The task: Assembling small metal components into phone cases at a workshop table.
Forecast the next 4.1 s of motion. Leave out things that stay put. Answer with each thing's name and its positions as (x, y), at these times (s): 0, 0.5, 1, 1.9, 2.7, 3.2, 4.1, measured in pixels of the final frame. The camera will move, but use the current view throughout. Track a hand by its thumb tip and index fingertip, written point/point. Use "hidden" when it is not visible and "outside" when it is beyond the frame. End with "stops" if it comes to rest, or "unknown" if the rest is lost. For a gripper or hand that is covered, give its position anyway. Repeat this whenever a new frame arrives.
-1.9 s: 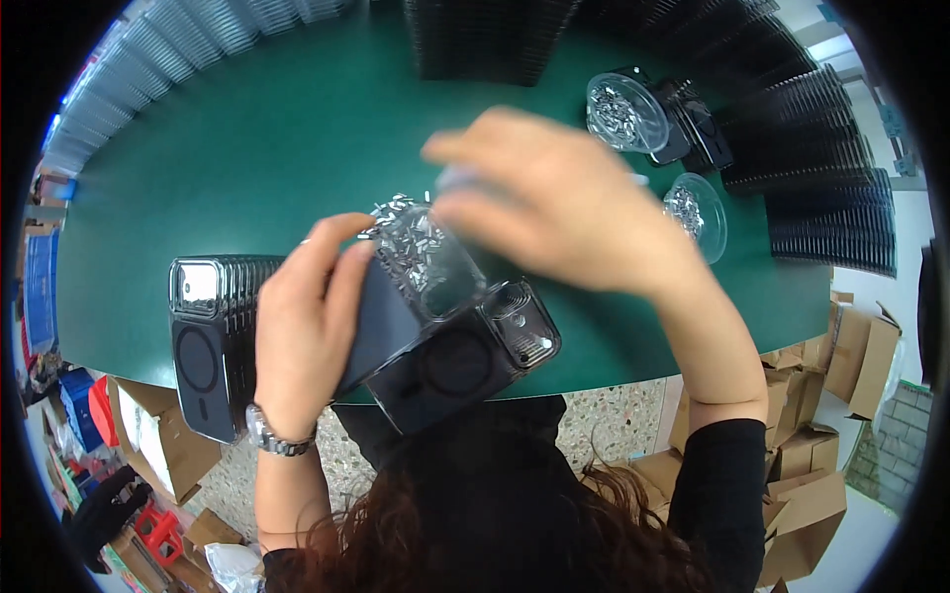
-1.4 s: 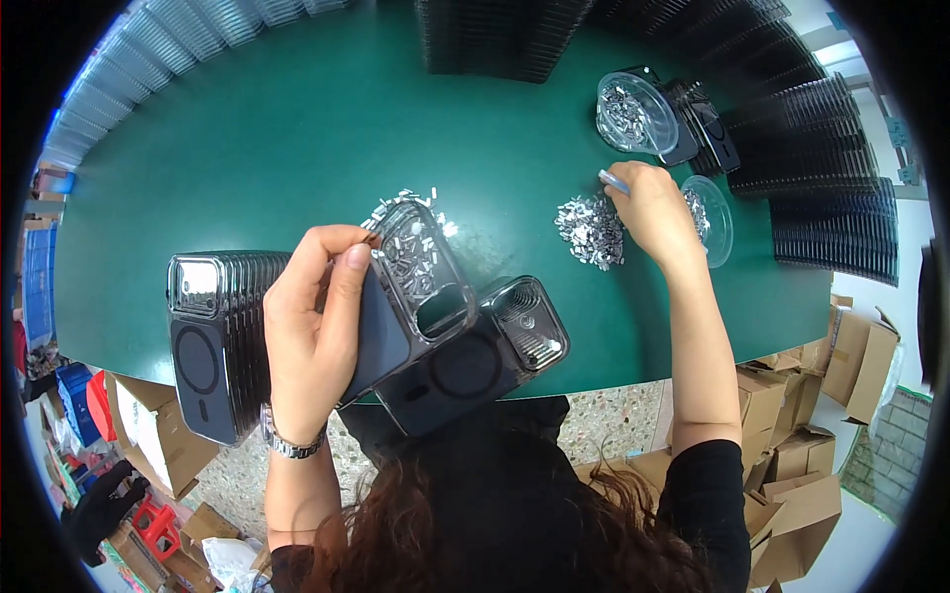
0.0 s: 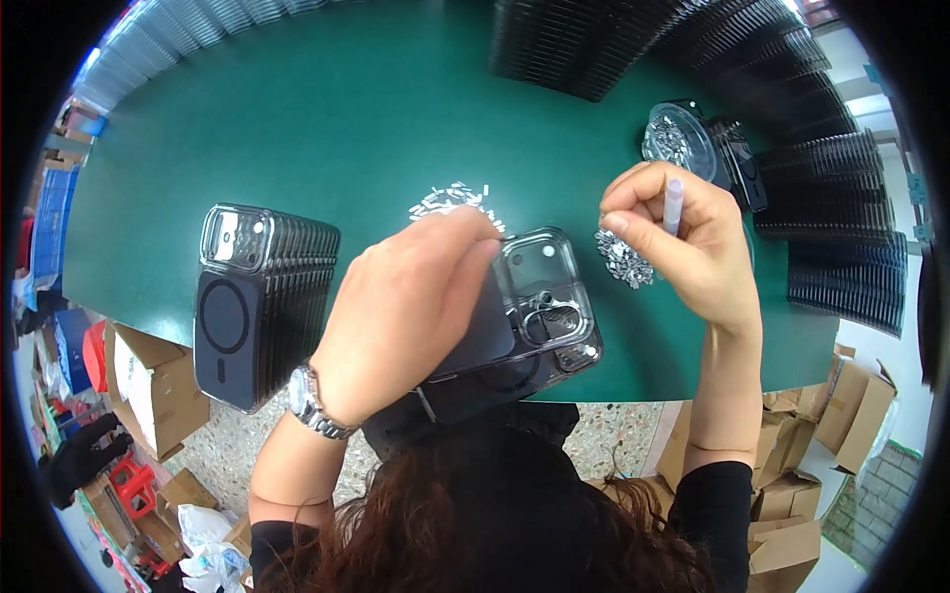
pale blue pen-like tool: (672, 211) (553, 229) (571, 225) (608, 227) (637, 300) (579, 303) (649, 232)
dark phone case with clear camera frame: (490, 308) (474, 315) (484, 312) (471, 326) (225, 287) (218, 311) (218, 311)
dark phone case with clear camera frame: (508, 374) (508, 374) (508, 374) (508, 374) (508, 374) (521, 342) (446, 317)
left hand: (482, 246)/(476, 239) (481, 248)/(472, 247) (482, 249)/(480, 241) (450, 263)/(454, 242) (277, 319)/(191, 234) (486, 416)/(504, 359) (411, 261)/(428, 242)
right hand: (610, 223)/(608, 213) (520, 242)/(521, 224) (530, 240)/(523, 222) (533, 257)/(514, 219) (577, 390)/(527, 308) (553, 410)/(533, 280) (615, 214)/(620, 211)

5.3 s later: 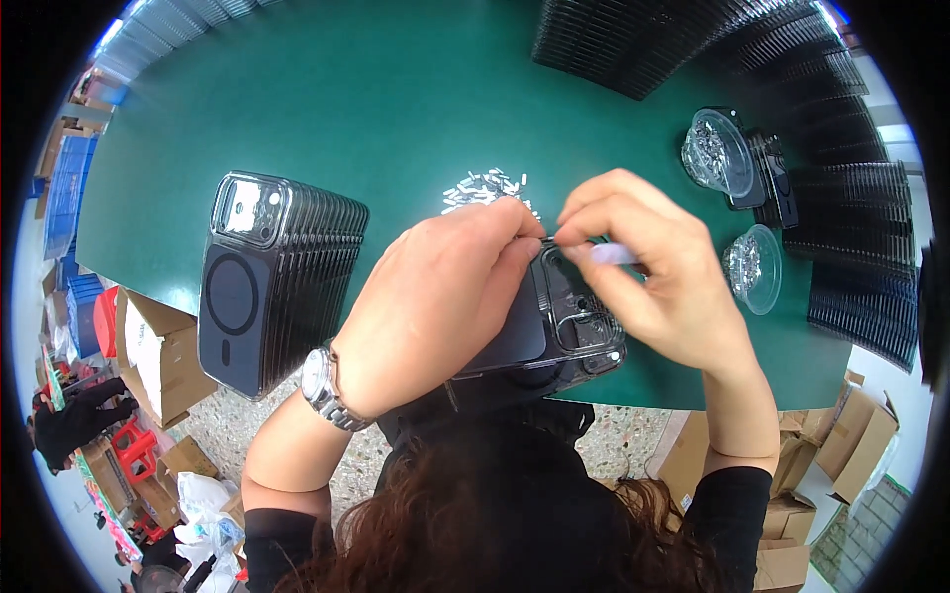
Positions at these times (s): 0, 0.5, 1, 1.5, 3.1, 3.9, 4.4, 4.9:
pale blue pen-like tool: (620, 255) (602, 230) (639, 258) (625, 238) (566, 231) (605, 236) (696, 247) (686, 227)
dark phone case with clear camera frame: (517, 319) (514, 317) (500, 311) (500, 301) (475, 308) (491, 303) (486, 316) (226, 276)
left hand: (521, 245)/(521, 235) (519, 245)/(513, 235) (508, 256)/(503, 245) (492, 242)/(496, 230) (463, 252)/(459, 244) (467, 247)/(471, 236) (466, 383)/(463, 270) (262, 327)/(187, 256)
right hand: (583, 254)/(573, 233) (553, 241)/(559, 228) (556, 276)/(557, 222) (535, 244)/(547, 226) (507, 257)/(506, 236) (515, 253)/(512, 234) (541, 270)/(546, 207) (676, 214)/(669, 193)

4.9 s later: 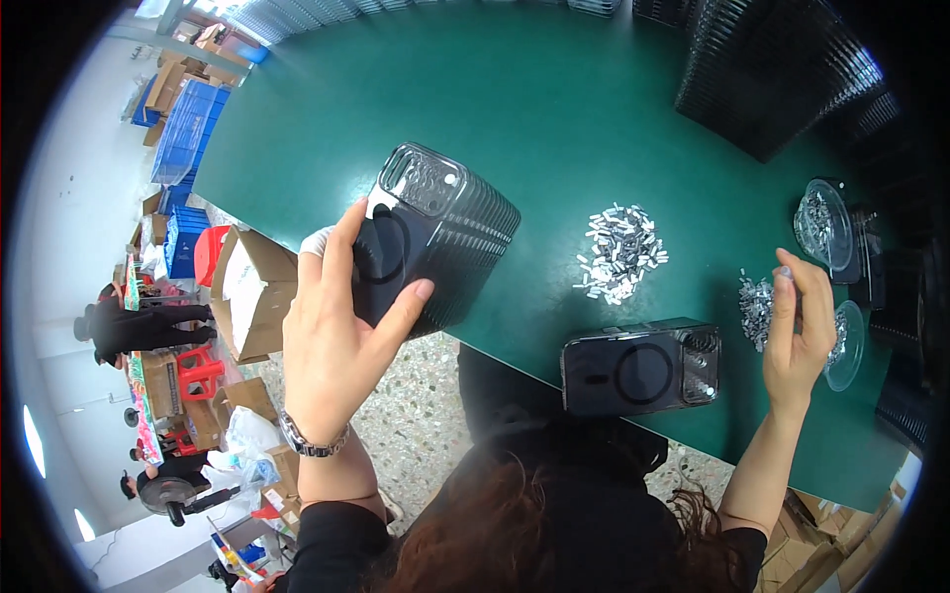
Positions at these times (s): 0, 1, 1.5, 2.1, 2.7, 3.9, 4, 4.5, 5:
pale blue pen-like tool: (788, 289) (718, 261) (767, 234) (715, 290) (737, 313) (777, 307) (776, 304) (771, 294) (723, 306)
dark phone case with clear camera frame: (640, 372) (650, 371) (611, 319) (610, 342) (624, 351) (602, 337) (617, 337) (626, 330) (625, 342)
left hand: (411, 287)/(357, 207) (625, 421)/(674, 323) (578, 292)/(593, 251) (616, 294)/(619, 281) (618, 302)/(617, 294) (602, 284)/(608, 278) (616, 285)/(624, 275) (630, 283)/(637, 271) (632, 293)/(636, 284)
right hand: (782, 276)/(779, 256) (668, 250)/(670, 243) (730, 230)/(731, 221) (657, 308)/(654, 282) (670, 322)/(663, 270) (748, 277)/(749, 274) (746, 274)/(749, 271) (741, 266)/(748, 266) (674, 319)/(679, 303)

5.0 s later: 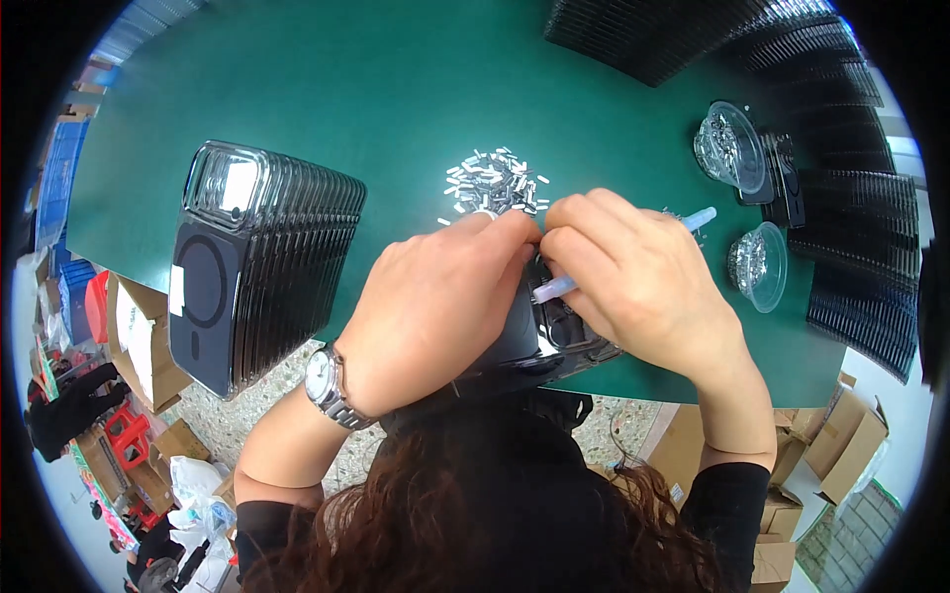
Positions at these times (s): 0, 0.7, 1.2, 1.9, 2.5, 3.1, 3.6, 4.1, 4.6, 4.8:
pale blue pen-like tool: (626, 254) (642, 274) (653, 281) (739, 284) (712, 267) (713, 263) (686, 242) (668, 212) (692, 243) (604, 264)
dark phone case with clear camera frame: (509, 319) (509, 327) (516, 316) (367, 304) (209, 251) (196, 278) stops
dark phone case with clear camera frame: (544, 338) (544, 338) (544, 338) (544, 338) (544, 338) (544, 338) (535, 334) (479, 260) (514, 320) (517, 323)
left hand: (508, 255)/(511, 244) (513, 273)/(521, 259) (501, 275)/(523, 262) (396, 380)/(306, 171) (270, 278)/(163, 182) (336, 362)/(313, 306) (530, 384)/(581, 300) (434, 274)/(457, 196) (497, 266)/(502, 256) (512, 261)/(511, 257)
right hand: (566, 277)/(569, 259) (568, 285)/(564, 236) (561, 268)/(566, 249) (689, 270)/(729, 217) (688, 260)/(699, 235) (699, 250)/(702, 238) (641, 217)/(644, 215) (650, 206)/(654, 203) (628, 242)/(626, 231) (578, 268)/(574, 250)

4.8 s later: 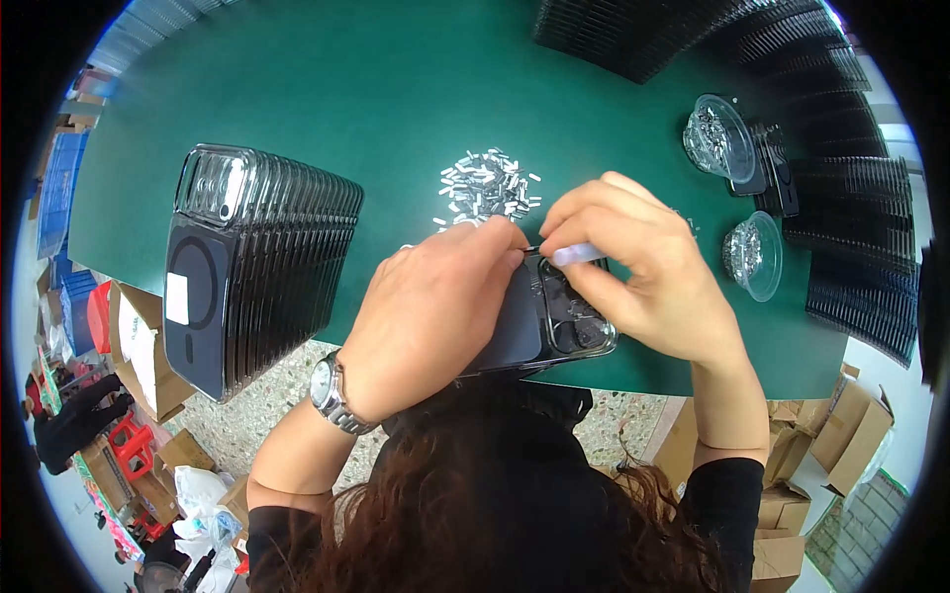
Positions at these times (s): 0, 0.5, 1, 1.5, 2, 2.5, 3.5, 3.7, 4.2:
pale blue pen-like tool: (594, 252) (588, 253) (634, 269) (615, 268) (620, 288) (619, 296) (573, 170) (616, 177) (614, 340)
dark phone case with clear camera frame: (512, 314) (507, 323) (500, 323) (501, 318) (496, 346) (489, 359) (460, 343) (455, 323) (486, 303)
left hand: (505, 255)/(505, 251) (511, 272)/(498, 264) (509, 278)/(503, 271) (493, 273)/(493, 265) (505, 304)/(496, 291) (494, 311)/(488, 297) (461, 323)/(455, 299) (443, 288)/(435, 275) (465, 262)/(466, 246)
right hand: (569, 257)/(564, 240) (548, 266)/(557, 255) (554, 281)/(545, 243) (542, 271)/(532, 241) (565, 311)/(539, 268) (560, 320)/(531, 274) (551, 171)/(557, 164) (576, 180)/(579, 170) (553, 349)/(528, 326)

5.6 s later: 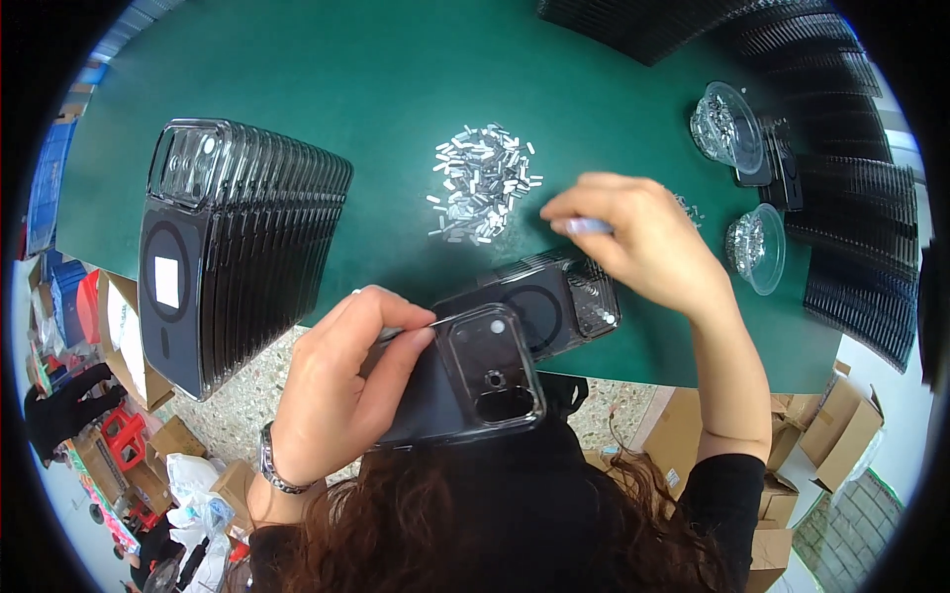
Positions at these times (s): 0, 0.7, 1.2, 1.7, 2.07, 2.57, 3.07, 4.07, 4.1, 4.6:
pale blue pen-like tool: (601, 227) (584, 187) (582, 189) (563, 242) (572, 224) (601, 241) (557, 245) (642, 173) (637, 189) (584, 215)
dark phone case with clear camera frame: (427, 385) (428, 353) (440, 333) (462, 330) (480, 320) (474, 312) (483, 322) (454, 292) (436, 305) (400, 325)
left hand: (419, 340)/(417, 326) (413, 302)/(410, 293) (419, 279)/(419, 269) (454, 262)/(455, 251) (470, 253)/(468, 241) (457, 253)/(462, 241) (476, 261)/(484, 245) (446, 227)/(454, 211) (436, 237)/(445, 223) (399, 274)/(409, 271)
right hand: (568, 228)/(556, 217) (562, 187)/(559, 177) (556, 188)/(559, 181) (506, 268)/(506, 254) (519, 242)/(513, 227) (516, 265)/(514, 220) (527, 259)/(535, 241) (573, 191)/(539, 153) (585, 193)/(552, 162) (555, 221)/(523, 216)

